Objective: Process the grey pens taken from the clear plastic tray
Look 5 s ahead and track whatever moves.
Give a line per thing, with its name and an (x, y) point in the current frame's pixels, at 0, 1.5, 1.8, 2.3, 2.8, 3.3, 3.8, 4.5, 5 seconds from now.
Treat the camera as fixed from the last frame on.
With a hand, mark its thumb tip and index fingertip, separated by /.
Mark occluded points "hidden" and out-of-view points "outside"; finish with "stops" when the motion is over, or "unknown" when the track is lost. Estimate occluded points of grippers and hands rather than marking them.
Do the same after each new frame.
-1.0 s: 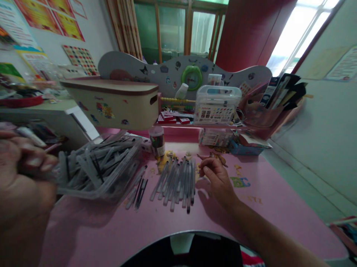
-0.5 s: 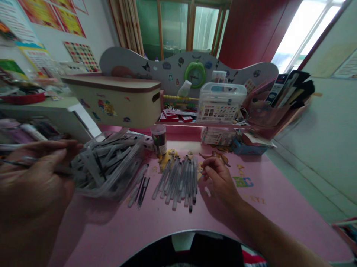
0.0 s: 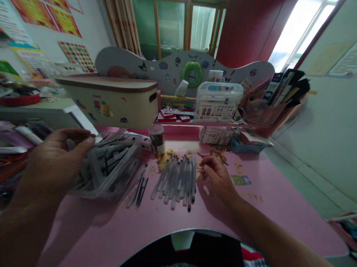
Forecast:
grey translucent pen: hidden hidden (193, 166) (187, 164) stops
left hand: (95, 139)/(88, 136) (192, 182)/(208, 172) (197, 166)/(203, 165) (195, 164)/(193, 165) (192, 164)/(190, 170) (193, 167)/(190, 171) (195, 168)/(192, 172) (191, 165)/(190, 169) (190, 160)/(188, 164)
right hand: (204, 166)/(202, 165) (202, 168)/(197, 161) (201, 168)/(197, 161) (194, 182)/(192, 181) (192, 178)/(187, 177) (192, 177)/(189, 180) (190, 178)/(184, 177) (191, 176)/(186, 179) (196, 178)/(189, 185)

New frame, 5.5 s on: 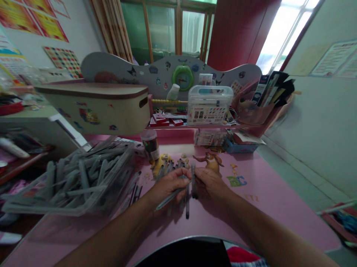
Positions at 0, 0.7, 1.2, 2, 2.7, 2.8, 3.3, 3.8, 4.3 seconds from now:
grey translucent pen: (173, 195) (177, 171) (177, 171) (176, 170) (177, 170) (177, 170) (176, 169) (175, 168) (167, 165)
left hand: (191, 180)/(190, 179) (187, 170)/(188, 169) (185, 168)/(188, 169) (185, 167)/(187, 169) (183, 167)/(186, 168) (183, 167)/(186, 168) (183, 165)/(186, 167) (179, 163)/(182, 166) (165, 156)/(170, 162)
right hand: (193, 170)/(193, 180) (196, 164)/(200, 177) (196, 165)/(196, 171) (196, 168)/(198, 172) (195, 168)/(200, 177) (195, 171)/(199, 174) (196, 167)/(197, 172) (199, 172)/(201, 171) (194, 192)/(198, 191)

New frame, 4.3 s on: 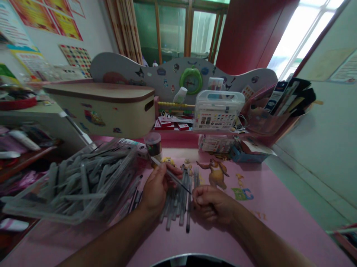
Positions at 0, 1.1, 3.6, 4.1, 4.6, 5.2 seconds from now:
grey translucent pen: (169, 173) (174, 178) hidden hidden hidden hidden
left hand: (168, 163)/(172, 170) (176, 170)/(177, 170) (118, 191)/(107, 184) unknown
right hand: (197, 205)/(200, 204) (201, 175)/(201, 172) (208, 172)/(203, 170) (198, 189)/(200, 192) (204, 188)/(204, 191) (198, 201)/(202, 204)

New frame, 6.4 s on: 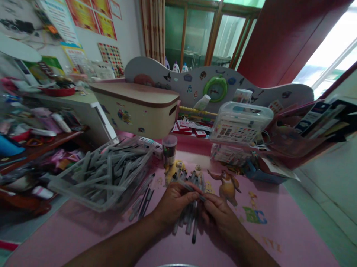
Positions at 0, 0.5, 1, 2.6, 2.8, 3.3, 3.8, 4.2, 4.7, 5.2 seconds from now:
grey translucent pen: (191, 189) (185, 186) (188, 189) (189, 185) (189, 186) (189, 186) (187, 184) stops
left hand: (200, 196)/(200, 195) (197, 190)/(196, 189) (200, 194)/(200, 193) (200, 194)/(200, 192) (200, 194)/(199, 192) (200, 193)/(199, 191) (198, 189)/(196, 187) (198, 191)/(195, 189) (192, 185)/(196, 190) (194, 193)/(195, 189)
right hand: (202, 200)/(195, 206) (201, 199)/(191, 194) (198, 204)/(190, 200) (203, 199)/(193, 206) (202, 199)/(194, 206) (203, 203)/(196, 209) (201, 200)/(194, 195) (201, 201)/(193, 198) (199, 201)/(190, 187) (199, 202)/(188, 187)

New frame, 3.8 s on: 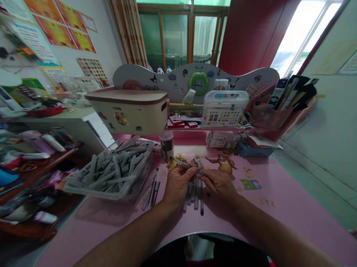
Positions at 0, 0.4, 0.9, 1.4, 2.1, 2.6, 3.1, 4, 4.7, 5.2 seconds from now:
right hand: (202, 178)/(196, 176) (202, 179)/(195, 179) (200, 179)/(191, 170) (200, 178)/(189, 169) (197, 178)/(189, 178) (199, 178)/(189, 173) (202, 175)/(199, 188) unknown

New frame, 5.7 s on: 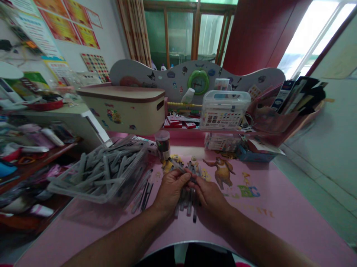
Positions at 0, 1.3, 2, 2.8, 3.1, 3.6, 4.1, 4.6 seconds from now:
grey translucent pen: (185, 172) (185, 172) (182, 196) (185, 170) stops
left hand: (192, 174)/(190, 174) (188, 168)/(190, 174) (196, 183)/(197, 182) (186, 166)/(185, 167) (187, 166)/(186, 168) (187, 167)/(187, 169) (186, 166)/(186, 168) (185, 166)/(184, 168)
right hand: (190, 186)/(183, 183) (193, 184)/(185, 188) (201, 175)/(198, 184) (203, 170)/(205, 180) (205, 172)/(207, 181) (203, 175)/(205, 182) (201, 175)/(204, 177) (201, 173)/(203, 180)

